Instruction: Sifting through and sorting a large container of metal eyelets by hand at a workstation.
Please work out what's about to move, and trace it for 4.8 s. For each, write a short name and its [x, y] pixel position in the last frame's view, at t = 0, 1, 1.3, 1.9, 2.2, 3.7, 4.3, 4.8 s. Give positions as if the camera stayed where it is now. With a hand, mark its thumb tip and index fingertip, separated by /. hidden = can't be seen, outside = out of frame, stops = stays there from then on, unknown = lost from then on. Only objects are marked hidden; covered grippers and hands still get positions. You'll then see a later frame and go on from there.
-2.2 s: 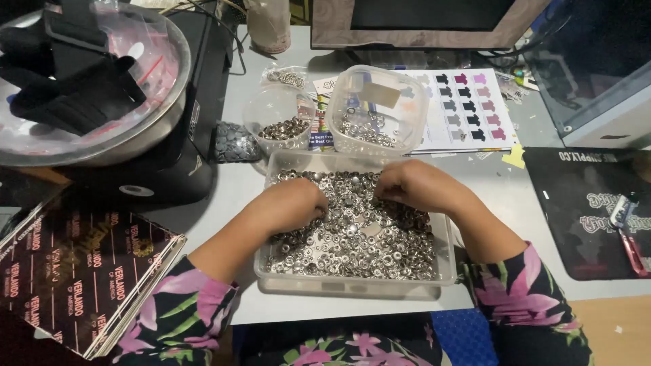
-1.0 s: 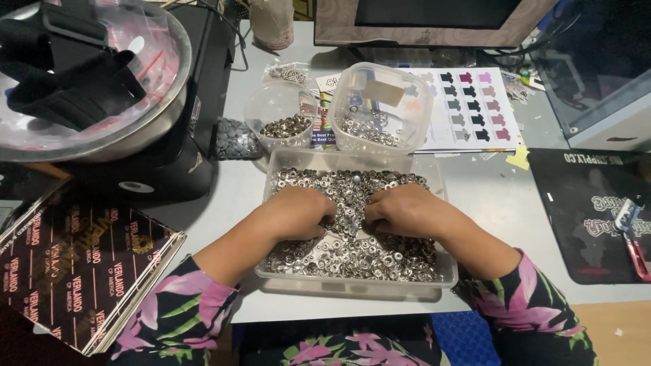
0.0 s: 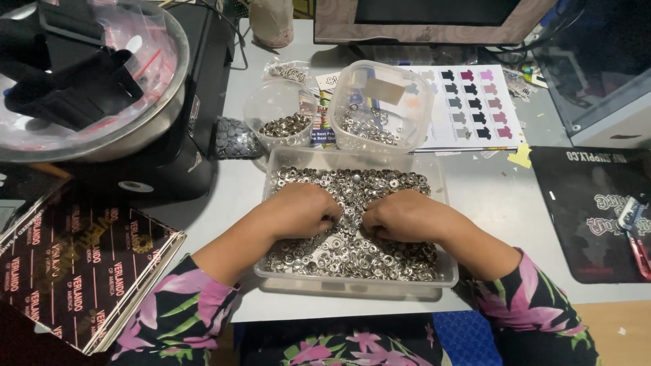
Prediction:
silver metal eyelet ring: hidden [357, 214] [404, 127] hidden hidden hidden hidden hidden
left hand: [327, 225]/[337, 222] [357, 221]/[347, 221] [342, 213]/[337, 212] [319, 224]/[332, 216] [324, 212]/[331, 210] [303, 138]/[305, 138] [316, 150]/[315, 150] [352, 215]/[340, 210]
right hand: [384, 233]/[373, 231] [362, 216]/[364, 218] [418, 132]/[408, 127] [386, 211]/[358, 195] [386, 179]/[376, 173] [374, 210]/[352, 207] [371, 211]/[367, 212] [371, 186]/[367, 189]

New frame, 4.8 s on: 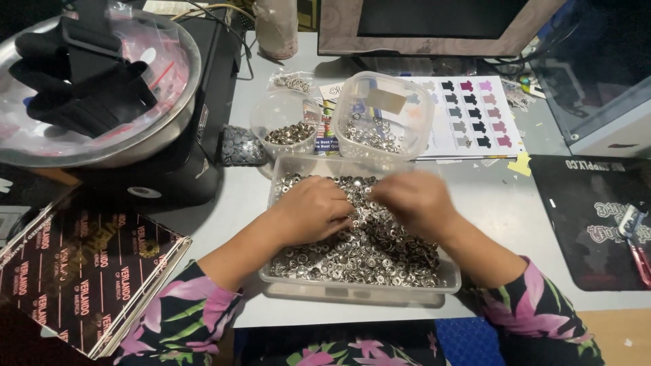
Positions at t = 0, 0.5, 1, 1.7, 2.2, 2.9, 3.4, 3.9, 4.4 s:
left hand: [354, 222]/[343, 217] [333, 230]/[340, 211] [321, 223]/[329, 220] [334, 210]/[339, 214] [338, 212]/[338, 214] [335, 215]/[353, 191] [329, 210]/[353, 194] [311, 209]/[316, 210] [309, 202]/[313, 207]
right hand: [373, 195]/[369, 197] [417, 139]/[417, 133] [412, 206]/[398, 207] [391, 259]/[367, 253] [378, 197]/[375, 193] [383, 203]/[371, 199] [375, 217]/[369, 214] [375, 213]/[373, 210] [378, 213]/[372, 210]

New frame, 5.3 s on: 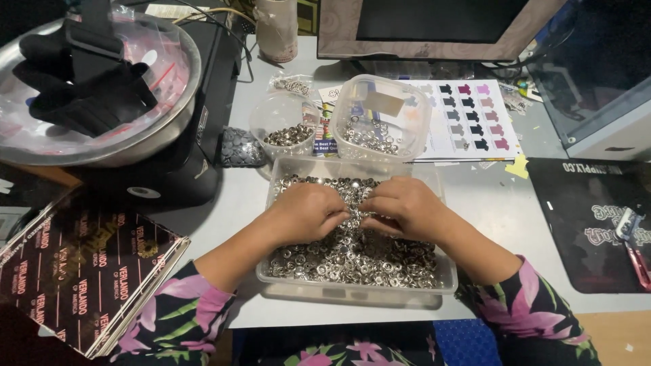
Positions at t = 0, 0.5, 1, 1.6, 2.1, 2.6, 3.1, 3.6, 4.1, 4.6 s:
silver metal eyelet ring: hidden hidden hidden hidden [376, 209] [376, 211] [402, 125] [399, 119] hidden hidden
left hand: [343, 217]/[333, 223] [333, 213]/[342, 203] [328, 233]/[339, 219] [322, 234]/[327, 225] [325, 234]/[330, 227] [327, 235]/[330, 229] [327, 236]/[329, 228] [327, 227]/[330, 225] [311, 238]/[326, 230] [328, 214]/[334, 217]
right hand: [359, 223]/[362, 213] [410, 143]/[408, 147] [408, 144]/[407, 140] [413, 247]/[382, 224] [379, 205]/[376, 208] [378, 210]/[373, 215] [408, 122]/[403, 121] [400, 121]/[399, 116] [396, 141]/[383, 134] [377, 246]/[348, 241]

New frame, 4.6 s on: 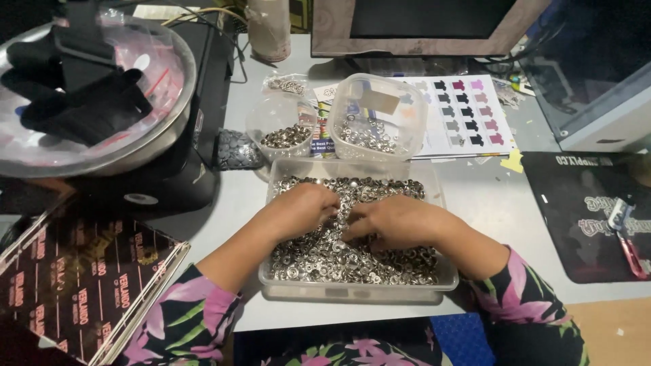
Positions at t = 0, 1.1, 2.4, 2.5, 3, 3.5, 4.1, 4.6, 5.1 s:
left hand: [328, 214]/[333, 217] [325, 199]/[340, 183] [338, 202]/[352, 155] [324, 189]/[339, 177] [315, 238]/[325, 231] [330, 209]/[341, 209] [333, 213]/[350, 203] [318, 219]/[327, 220] [337, 210]/[327, 216]
right hand: [377, 245]/[349, 240] [368, 211]/[360, 212] [373, 181]/[372, 177] [380, 155]/[380, 155] [377, 155]/[373, 145] [377, 229]/[372, 228] [365, 203]/[360, 203] [372, 207]/[357, 203] [371, 218]/[365, 217]

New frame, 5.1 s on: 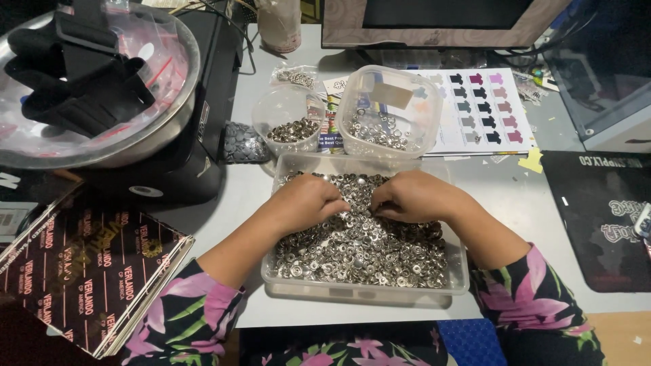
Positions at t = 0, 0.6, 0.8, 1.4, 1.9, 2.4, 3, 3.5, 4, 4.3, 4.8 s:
silver metal eyelet ring: hidden hidden hidden hidden hidden hidden [359, 211] [381, 168] [408, 134] hidden hidden
left hand: [345, 207]/[336, 212] [329, 250]/[335, 249] [322, 231]/[326, 237] [343, 209]/[349, 204] [345, 214]/[350, 210] [351, 208]/[356, 197] [352, 211]/[350, 214] [351, 219]/[355, 212] [322, 230]/[341, 204] [320, 229]/[333, 215] [325, 217]/[337, 222]
right hand: [382, 215]/[375, 215] [396, 252]/[395, 256] [399, 228]/[397, 234] [386, 202]/[388, 204] [390, 197]/[377, 193] [382, 209]/[378, 209] [366, 218]/[362, 215] [387, 172]/[386, 174] [411, 137]/[411, 133] [388, 210]/[383, 204] [395, 218]/[385, 211]

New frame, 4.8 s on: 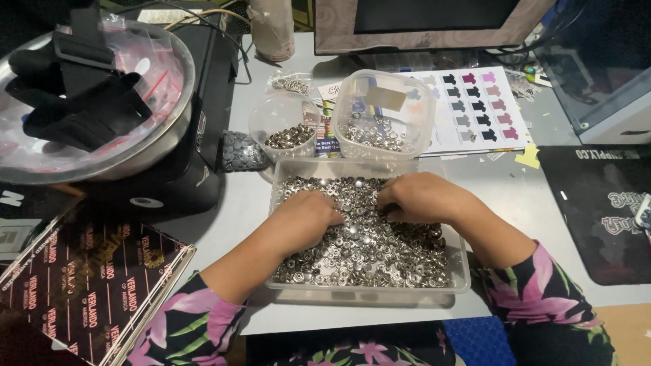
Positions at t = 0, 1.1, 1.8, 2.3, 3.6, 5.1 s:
left hand: [323, 220]/[335, 225] [281, 140]/[286, 128] [319, 259]/[326, 252] [317, 248]/[324, 248] [299, 218]/[310, 198] [323, 218]/[331, 218]
right hand: [392, 218]/[382, 212] [384, 197]/[368, 182] [382, 200]/[371, 189] stops

